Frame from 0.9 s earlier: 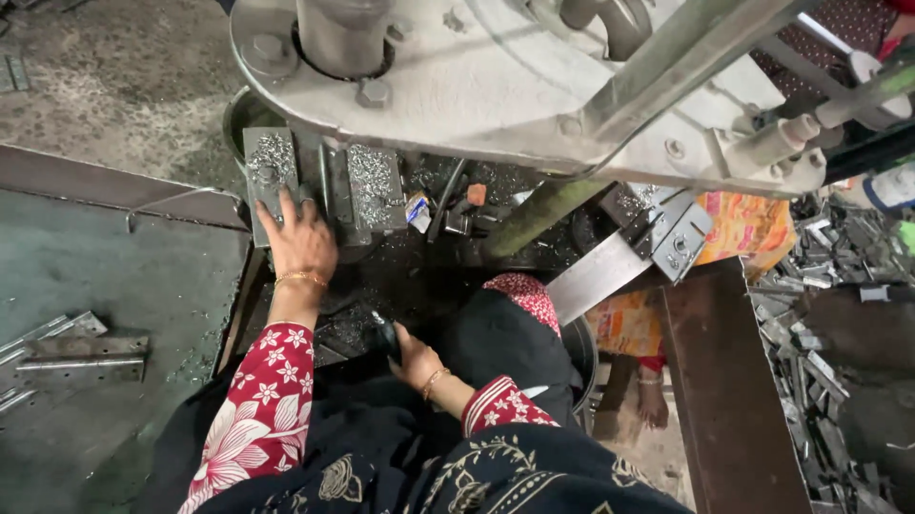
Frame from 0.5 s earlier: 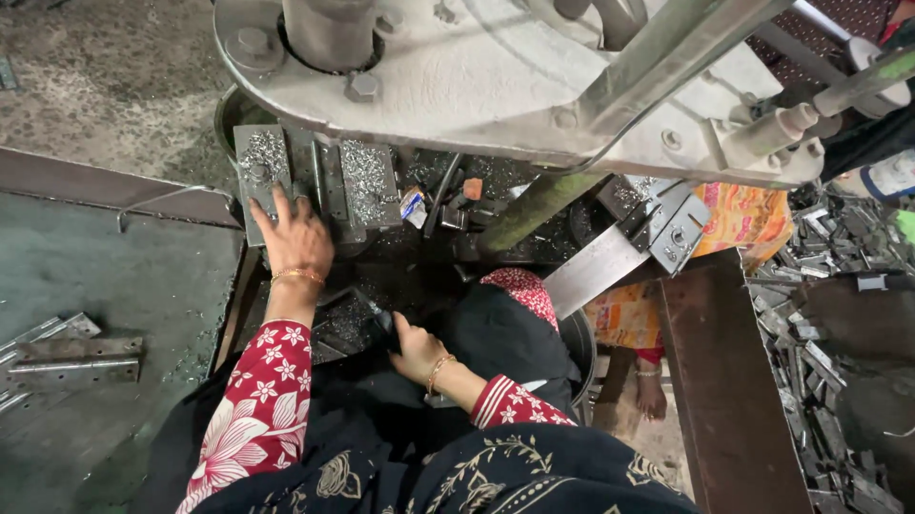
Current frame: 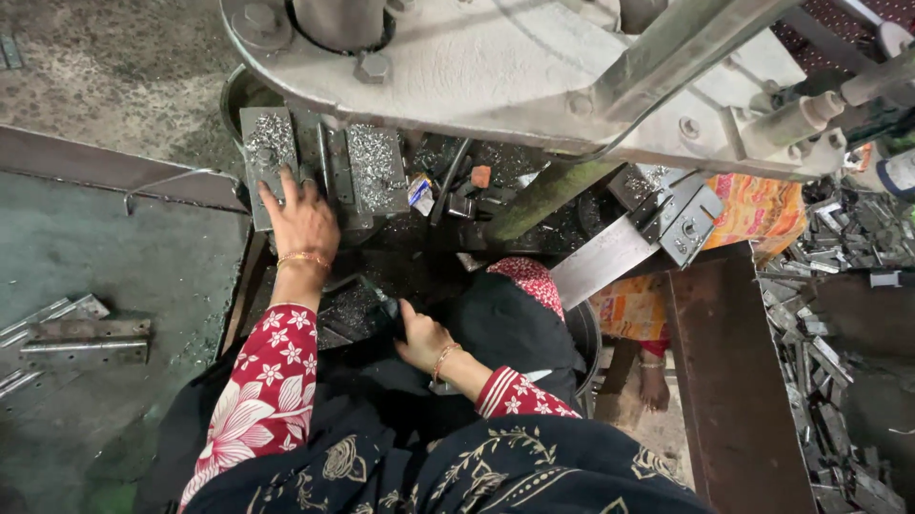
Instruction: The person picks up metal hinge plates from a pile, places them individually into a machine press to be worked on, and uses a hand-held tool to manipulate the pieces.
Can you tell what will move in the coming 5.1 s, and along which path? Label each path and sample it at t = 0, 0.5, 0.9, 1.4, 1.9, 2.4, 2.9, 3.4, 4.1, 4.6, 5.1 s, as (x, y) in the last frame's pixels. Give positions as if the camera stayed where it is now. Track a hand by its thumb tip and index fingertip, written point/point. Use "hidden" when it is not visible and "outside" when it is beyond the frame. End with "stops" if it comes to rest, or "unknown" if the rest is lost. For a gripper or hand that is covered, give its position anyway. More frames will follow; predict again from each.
steel hinge plate: (325, 166) (334, 168) (337, 165) (344, 172) (324, 165) (311, 175) (339, 154) (320, 149) (331, 145) (331, 188) (326, 189)
black-handled lever tool: (392, 316) (393, 322) (394, 319) (399, 326) (393, 316) (390, 326) (401, 317) (391, 313) (397, 314) (391, 307) (378, 302)
left hand: (324, 213)/(314, 203) (344, 217)/(334, 207) (350, 217)/(338, 211) (351, 226)/(342, 218) (332, 218)/(325, 213) (324, 225)/(320, 222) (344, 198)/(337, 190) (319, 194)/(312, 181) (328, 195)/(320, 186) (340, 251)/(334, 238) (323, 205)/(316, 196)
right hand: (398, 343)/(404, 297) (406, 340)/(411, 299) (409, 339)/(412, 297) (407, 345)/(414, 309) (395, 338)/(402, 300) (398, 347)/(400, 306) (401, 340)/(408, 305) (398, 343)/(400, 300) (404, 341)/(407, 298) (405, 327)/(409, 285) (401, 278)/(412, 240)

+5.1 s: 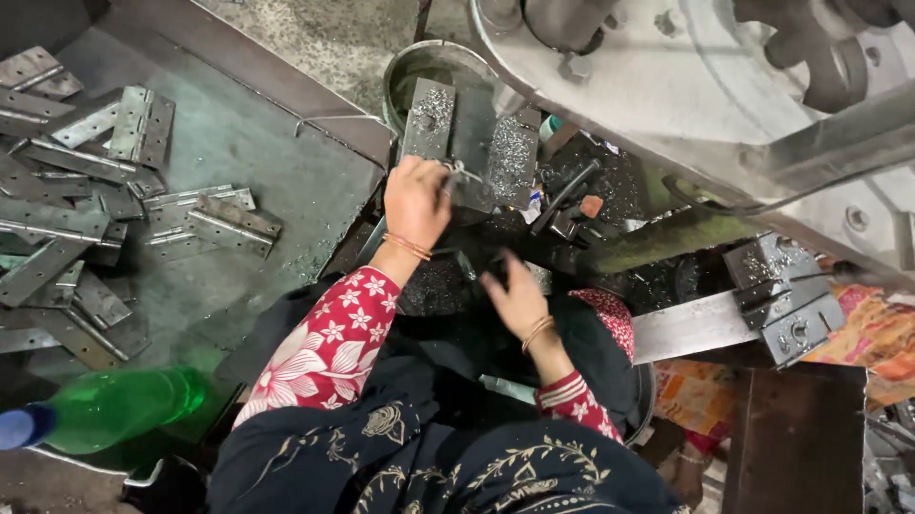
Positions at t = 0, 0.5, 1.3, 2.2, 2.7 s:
steel hinge plate: (457, 173) (496, 186) (462, 160) (461, 157) (463, 152)
black-handled lever tool: (473, 280) (473, 280) (460, 305) stops
left hand: (449, 185)/(447, 176) (434, 170)/(433, 141) (447, 213)/(444, 202) (452, 194)/(445, 184) (450, 195)/(445, 184)
right hand: (485, 275)/(506, 245) (521, 217)/(536, 196) (455, 327)/(474, 299) (462, 329)/(477, 296) (459, 330)/(473, 304)

